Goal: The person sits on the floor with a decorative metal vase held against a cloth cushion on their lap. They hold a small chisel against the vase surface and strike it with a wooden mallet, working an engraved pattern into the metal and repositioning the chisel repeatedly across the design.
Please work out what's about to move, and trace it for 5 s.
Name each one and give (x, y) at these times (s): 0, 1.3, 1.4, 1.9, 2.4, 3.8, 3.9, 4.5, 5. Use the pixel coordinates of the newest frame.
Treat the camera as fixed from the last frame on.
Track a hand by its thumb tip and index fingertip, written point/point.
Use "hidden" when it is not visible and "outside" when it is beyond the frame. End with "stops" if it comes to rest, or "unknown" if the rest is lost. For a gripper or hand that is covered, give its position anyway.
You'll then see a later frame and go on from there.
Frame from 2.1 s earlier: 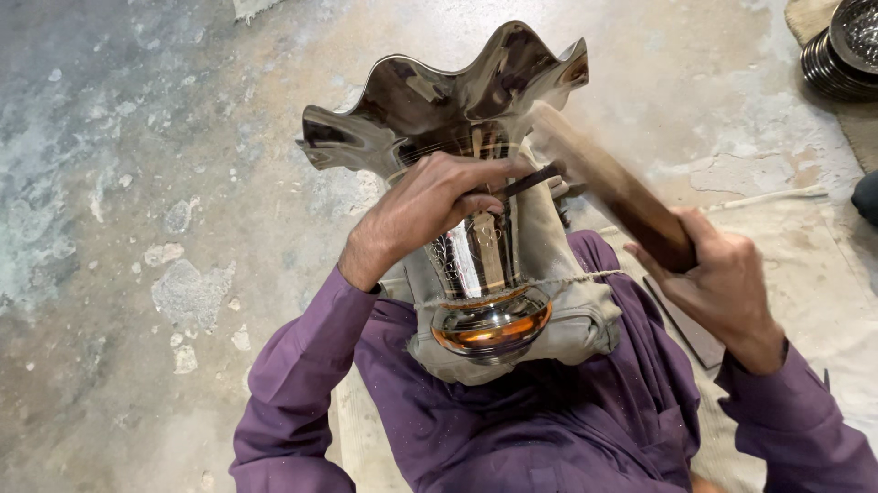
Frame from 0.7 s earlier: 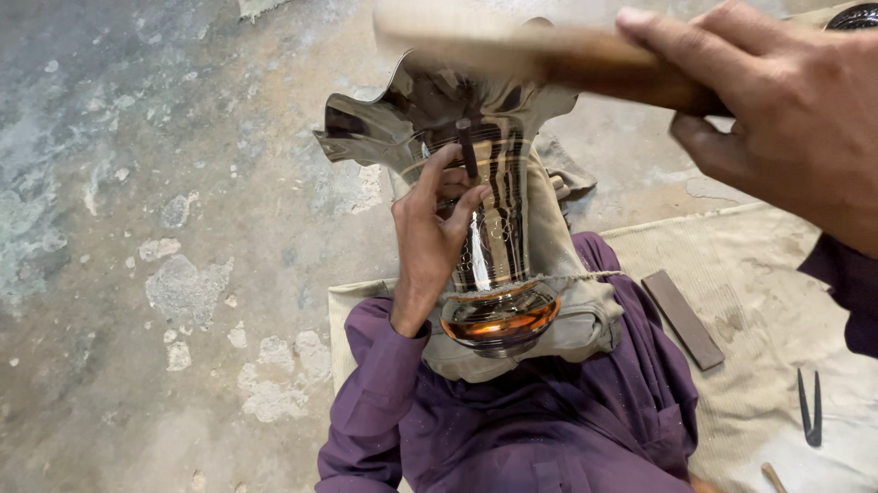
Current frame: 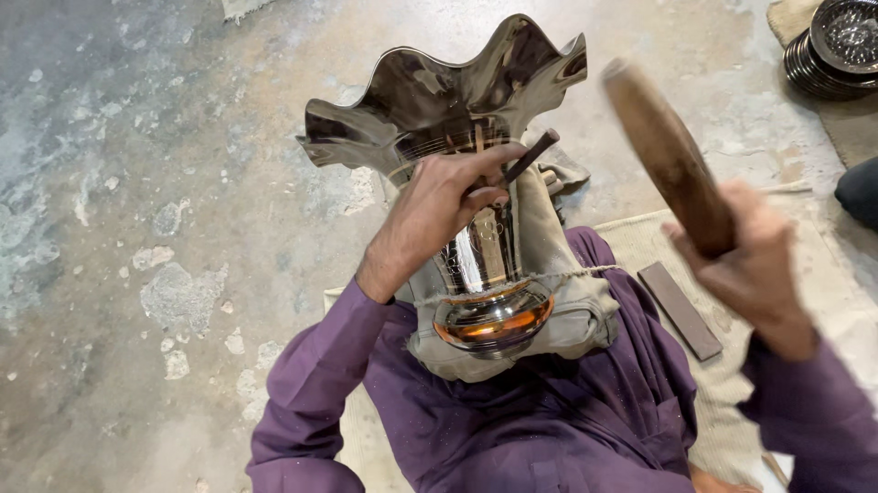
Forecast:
wooden mallet stick: (669, 157) (622, 206) (692, 200) (681, 220) (708, 260) (694, 132) (610, 136) (514, 85) (429, 74)
small dark metal chisel: (528, 159) (546, 199) (548, 194) (552, 210) (551, 228) (519, 172) (513, 167) (458, 161) (445, 173)
left hand: (506, 199)/(524, 145) (512, 221)/(557, 185) (513, 217)/(558, 181) (513, 219)/(551, 197) (512, 213)/(552, 211) (499, 204)/(517, 156) (497, 201)/(507, 154) (474, 195)/(452, 153) (469, 200)/(441, 162)
right hand: (661, 225)/(685, 201) (620, 259)/(640, 233) (625, 258)/(648, 233) (616, 247)/(639, 230) (614, 252)/(637, 243) (649, 208)/(671, 169) (675, 194)/(688, 144) (632, 94)/(579, 44) (579, 87)/(531, 47)

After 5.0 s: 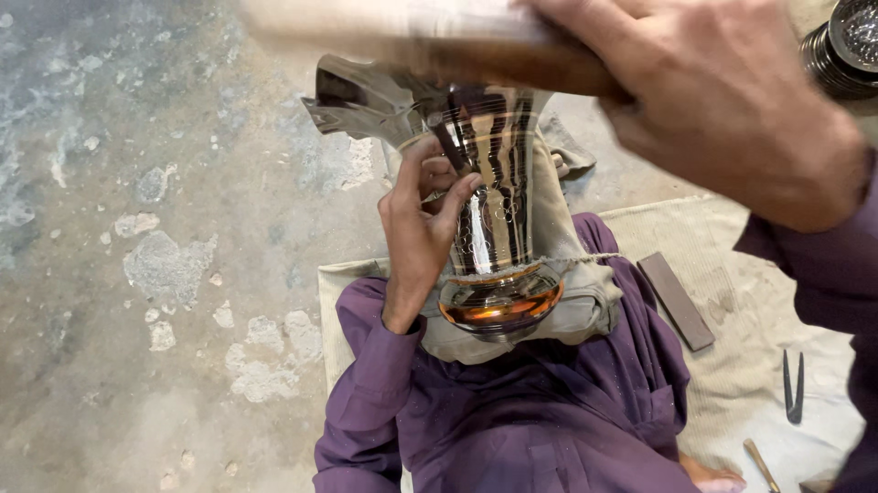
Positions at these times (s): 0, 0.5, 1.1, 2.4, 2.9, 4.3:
wooden mallet stick: (446, 41) (679, 100) (637, 162) (710, 185) (733, 240) (730, 148)
small dark metal chisel: (451, 151) (536, 143) (560, 169) (567, 192) (560, 214) (543, 180)
left hand: (475, 180)/(447, 139) (511, 181)/(530, 125) (521, 195)/(561, 150) (525, 206)/(567, 176) (521, 197)/(565, 193) (510, 205)/(541, 160)
right hand: (603, 65)/(556, 19) (645, 194)/(680, 146) (636, 251)/(668, 227) (645, 251)/(667, 247) (631, 257)/(658, 253) (692, 221)/(729, 160)

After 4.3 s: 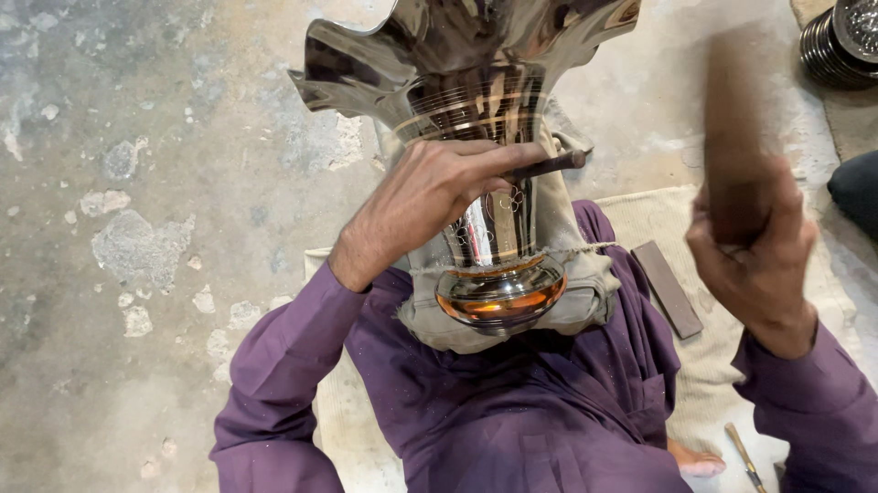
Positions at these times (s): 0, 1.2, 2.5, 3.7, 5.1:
wooden mallet stick: (737, 137) (513, 68) (583, 33) (442, 55) (693, 111)
small dark metal chisel: (545, 166) (462, 140) (493, 113) (442, 133) (510, 130)
left hand: (509, 191)/(543, 145) (479, 171)/(457, 129) (491, 147)/(487, 92) (478, 153)/(433, 120) (499, 172)/(510, 111)
right hand: (691, 212)/(736, 150) (665, 86)/(604, 18) (723, 64)/outside (620, 42)/outside (663, 217)/(709, 168)

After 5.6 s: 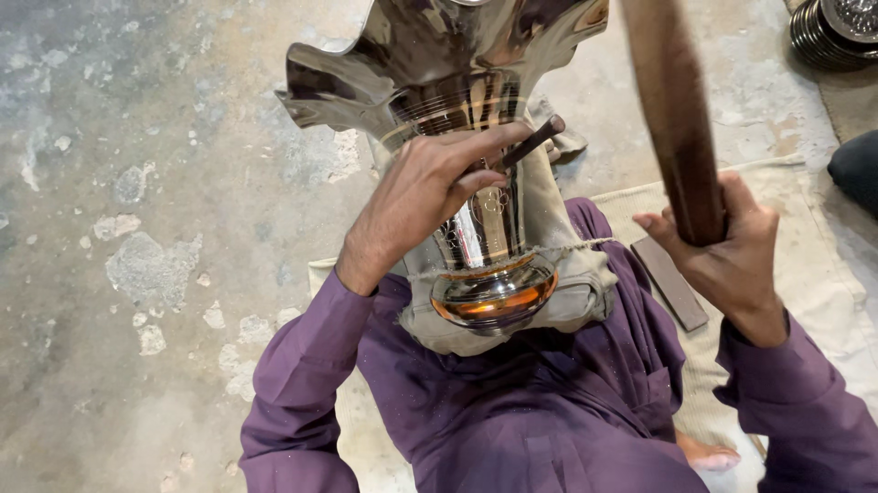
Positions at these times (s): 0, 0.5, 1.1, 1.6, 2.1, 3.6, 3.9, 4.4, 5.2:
wooden mallet stick: (675, 116) (609, 124) (746, 117) (700, 181) (607, 188) (615, 137) (654, 95) (484, 54) (604, 47)
small dark metal chisel: (528, 145) (535, 148) (541, 162) (548, 174) (544, 196) (524, 178) (490, 155) (456, 146) (478, 146)
left hand: (508, 185)/(529, 123) (510, 187)/(535, 128) (505, 192)/(535, 139) (502, 196)/(547, 150) (505, 197)/(548, 175) (490, 198)/(525, 166) (484, 190)/(485, 142) (472, 183)/(451, 138) (485, 178)/(471, 127)
right hand: (643, 219)/(683, 196) (635, 215)/(680, 188) (643, 222)/(679, 205) (634, 232)/(667, 214) (623, 239)/(646, 229) (662, 216)/(694, 190) (670, 177)/(714, 126) (616, 93)/outside (631, 116)/(640, 26)

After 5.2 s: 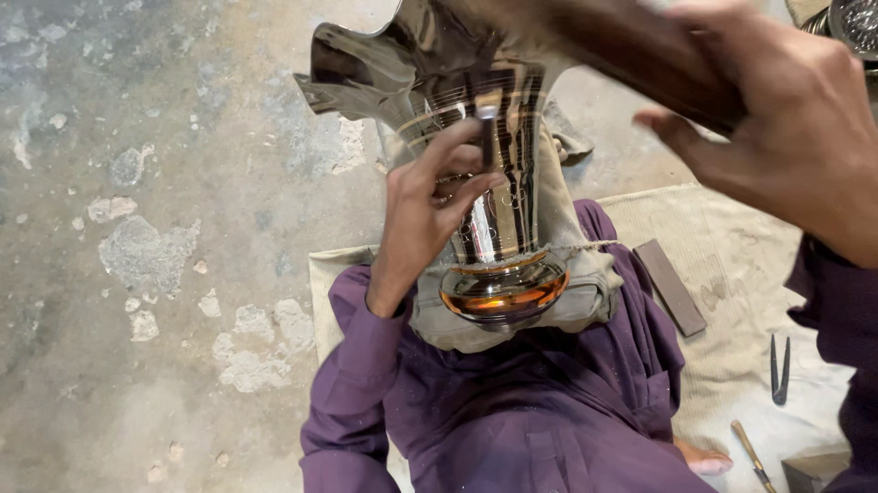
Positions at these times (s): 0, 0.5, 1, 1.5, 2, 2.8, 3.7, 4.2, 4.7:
wooden mallet stick: (624, 48) (680, 83) (661, 86) (685, 95) (689, 102) (710, 206) (588, 97) (600, 50) (373, 48)
small dark metal chisel: (488, 142) (516, 143) (529, 144) (532, 147) (534, 151) (551, 192) (507, 163) (467, 156) (434, 173)
left hand: (494, 175)/(483, 124) (505, 184)/(515, 125) (512, 182)/(525, 127) (511, 186)/(524, 128) (513, 189)/(530, 135) (506, 203)/(543, 174) (492, 195)/(497, 148) (481, 190)/(459, 147) (467, 194)/(427, 163)
right hand: (647, 119)/(662, 29) (676, 145)/(726, 96) (671, 136)/(696, 93) (669, 144)/(694, 89) (663, 163)/(685, 125) (670, 199)/(682, 187) (678, 157)/(681, 112) (644, 98)/(612, 42) (590, 82)/(537, 46)

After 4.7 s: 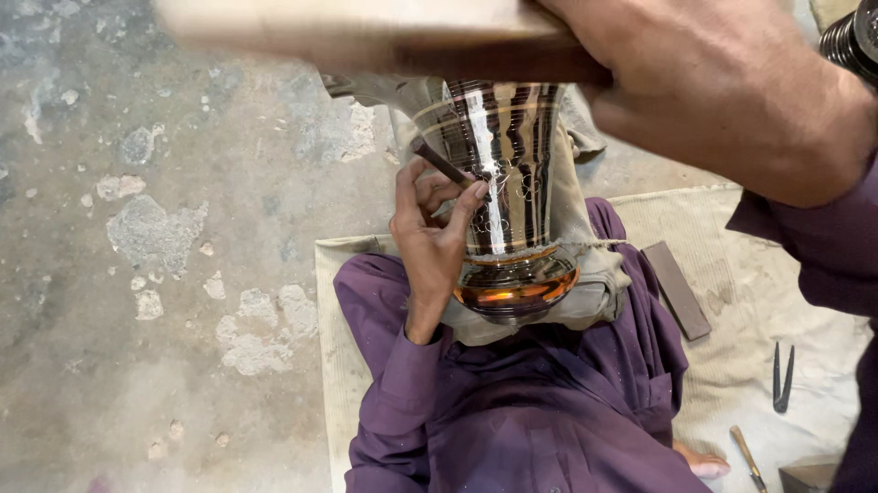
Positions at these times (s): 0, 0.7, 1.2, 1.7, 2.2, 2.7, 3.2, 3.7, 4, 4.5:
wooden mallet stick: (391, 33) (578, 59) (677, 62) (708, 73) (733, 74) (754, 78) (806, 142) (705, 254) (694, 128) (798, 94)
small dark metal chisel: (444, 164) (515, 136) (522, 140) (524, 139) (531, 143) (546, 153) (570, 172) (573, 211) (528, 148) (546, 157)
left hand: (477, 187)/(438, 153) (510, 179)/(504, 122) (511, 181)/(518, 122) (514, 181)/(518, 122) (520, 184)/(524, 125) (528, 192)/(541, 137) (538, 203)/(570, 153) (513, 197)/(568, 182) (521, 193)/(525, 131) (526, 195)/(539, 141)
right hand: (610, 76)/(557, 38) (688, 92)/(702, 50) (695, 114)/(708, 67) (686, 115)/(691, 74) (686, 122)/(700, 89) (693, 130)/(711, 112) (714, 161)/(729, 143) (711, 177)/(717, 183) (692, 207)/(727, 159) (767, 161)/(773, 91)

